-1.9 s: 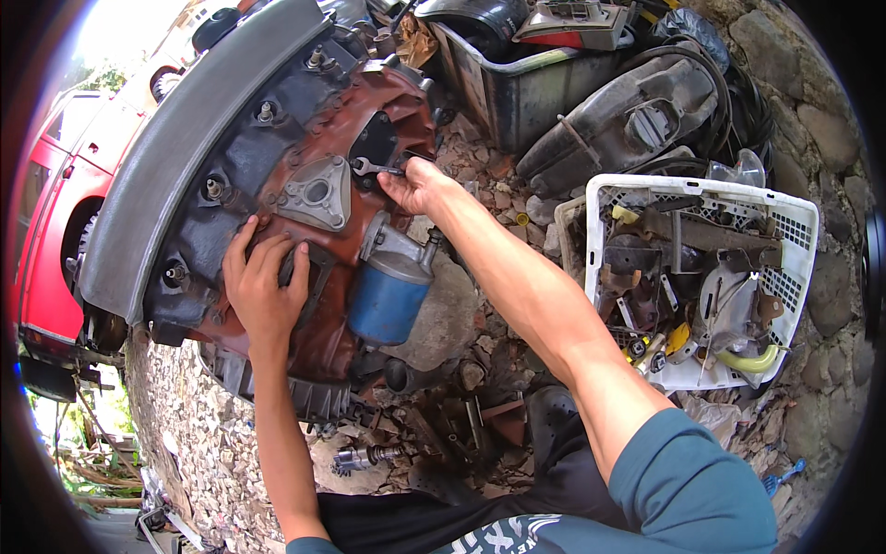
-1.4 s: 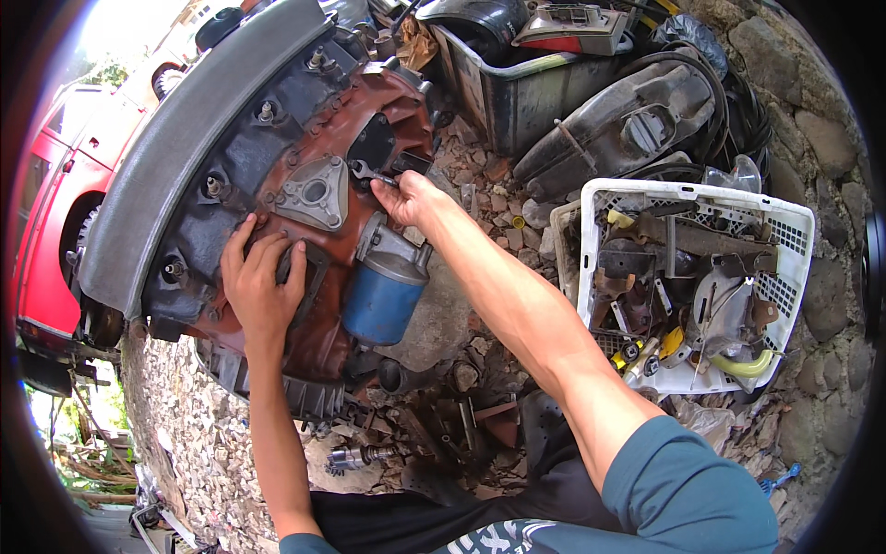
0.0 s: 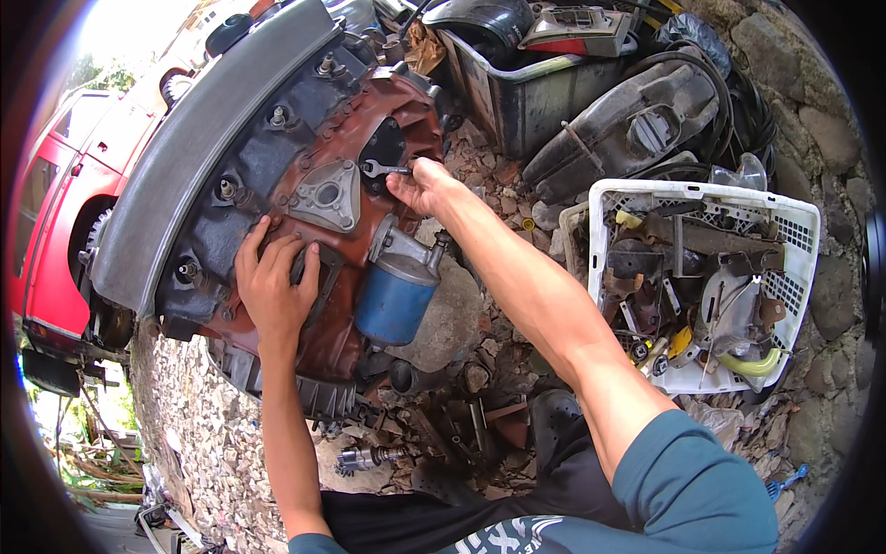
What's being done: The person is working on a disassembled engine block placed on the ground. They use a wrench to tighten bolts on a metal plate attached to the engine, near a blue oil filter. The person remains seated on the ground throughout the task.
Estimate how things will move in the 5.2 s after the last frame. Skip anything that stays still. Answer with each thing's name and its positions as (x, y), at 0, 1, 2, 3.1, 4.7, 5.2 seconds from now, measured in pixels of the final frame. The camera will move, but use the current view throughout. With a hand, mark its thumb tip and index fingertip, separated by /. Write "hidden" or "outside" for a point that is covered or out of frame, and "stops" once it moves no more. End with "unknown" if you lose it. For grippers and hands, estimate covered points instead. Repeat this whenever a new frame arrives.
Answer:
silver combination wrench: (400, 170) (397, 182) (399, 165) (399, 179) (411, 142) (415, 133)
right hand: (411, 162)/(393, 168) (401, 179)/(385, 174) (410, 154)/(389, 161) (371, 157)/(372, 179) (407, 108)/(405, 143) (408, 106)/(408, 132)

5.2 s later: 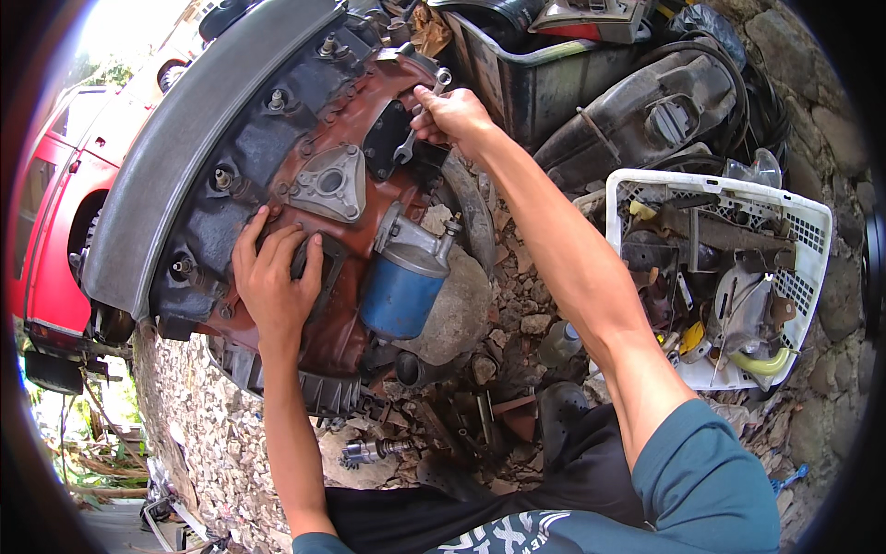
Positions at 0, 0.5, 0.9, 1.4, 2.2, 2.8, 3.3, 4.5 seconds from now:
silver combination wrench: (422, 118) (421, 143) (407, 158) (402, 156) (400, 154) (356, 130) (420, 126) (405, 162)
right hand: (415, 89)/(415, 116) (439, 129)/(426, 138) (422, 154)/(402, 155) (413, 159)/(390, 156) (415, 145)/(393, 153) (350, 125)/(367, 119) (435, 105)/(414, 128) (417, 157)/(393, 158)

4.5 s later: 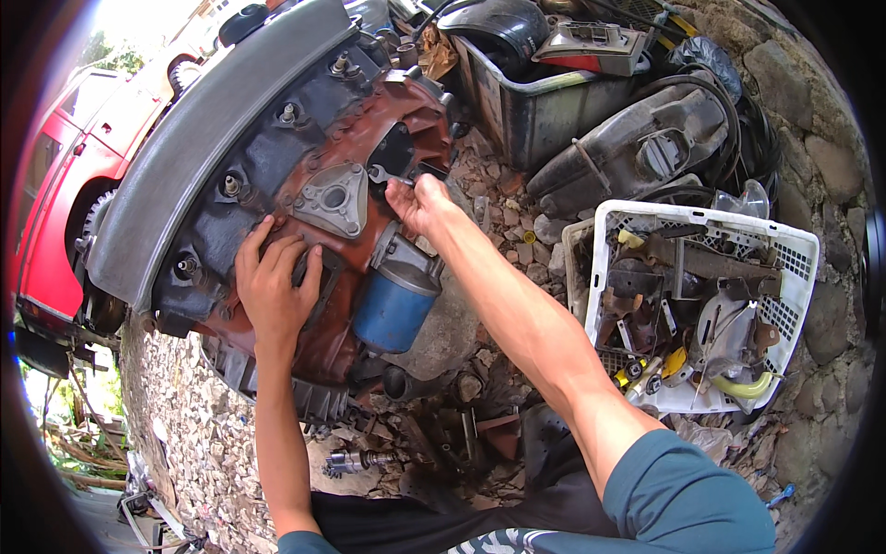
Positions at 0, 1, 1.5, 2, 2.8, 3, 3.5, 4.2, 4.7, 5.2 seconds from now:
silver combination wrench: (404, 181) (386, 137) (409, 175) (411, 156) (395, 131) (391, 132) (418, 151) (407, 175) (367, 141) (415, 168)
right hand: (417, 178)/(393, 177) (381, 122)/(394, 131) (421, 166)/(404, 173) (417, 143)/(400, 159) (386, 129)/(402, 130) (382, 134)/(398, 130) (426, 136)/(411, 152) (413, 159)/(395, 168) (362, 134)/(378, 127) (424, 159)/(408, 166)

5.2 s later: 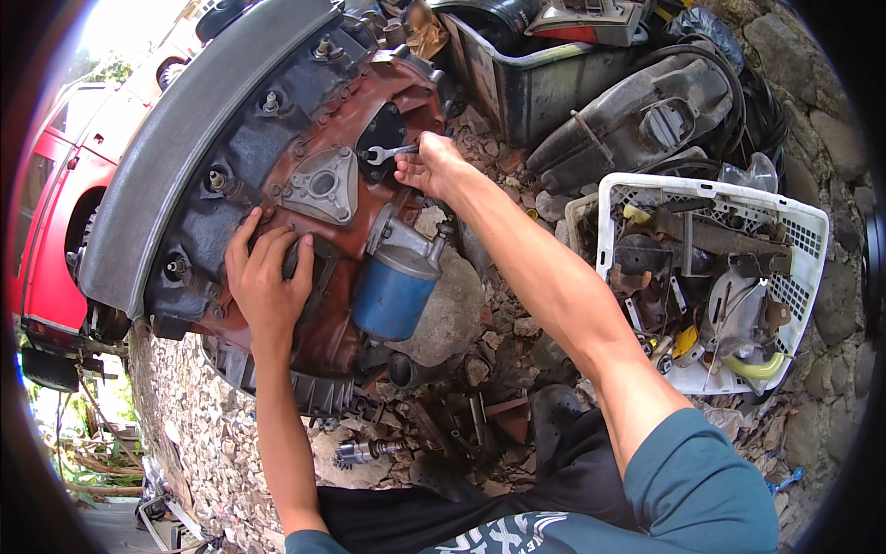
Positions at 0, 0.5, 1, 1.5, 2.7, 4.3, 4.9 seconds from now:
silver combination wrench: (410, 148) (402, 126) (403, 101) (401, 154) (420, 132) (405, 154) (391, 119)
right hand: (419, 139)/(402, 147) (406, 108)/(398, 126) (404, 86)/(402, 104) (413, 142)/(397, 149) (431, 112)/(413, 134) (415, 139)/(399, 147) (389, 115)/(400, 116)

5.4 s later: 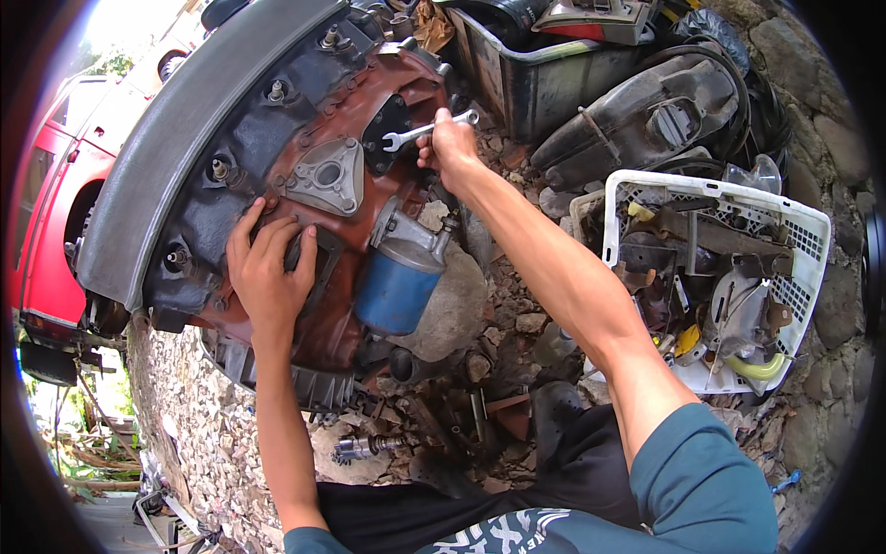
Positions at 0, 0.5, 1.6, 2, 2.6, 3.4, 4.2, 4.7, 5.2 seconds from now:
silver combination wrench: (429, 129) (415, 128) (412, 142) (396, 87) (405, 132) (420, 109) (403, 156) (402, 162) (404, 151)
right hand: (437, 112)/(426, 129) (421, 111)/(413, 130) (418, 130)/(411, 136) (407, 69)/(397, 90) (416, 112)/(407, 126) (403, 89)/(410, 97) (362, 142)/(372, 156) (369, 138)/(371, 159) (364, 142)/(379, 152)

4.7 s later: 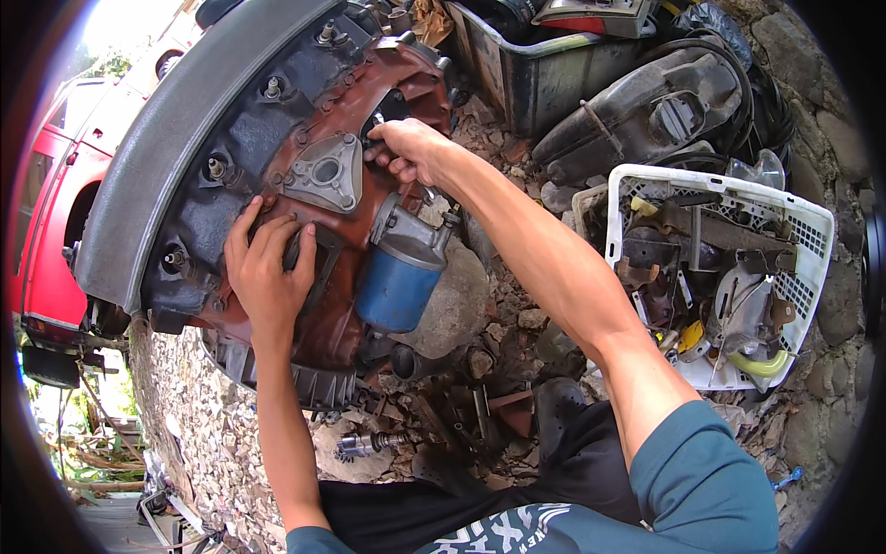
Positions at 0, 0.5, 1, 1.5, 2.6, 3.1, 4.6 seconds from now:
silver combination wrench: (401, 158) (403, 146) (416, 168) (417, 135) (400, 165) (398, 163) (414, 127)
right hand: (368, 134)/(370, 155) (363, 138)/(378, 148) (387, 134)/(386, 149) (398, 138)/(403, 142) (382, 155)/(380, 158) (378, 157)/(385, 166) (422, 106)/(426, 111)

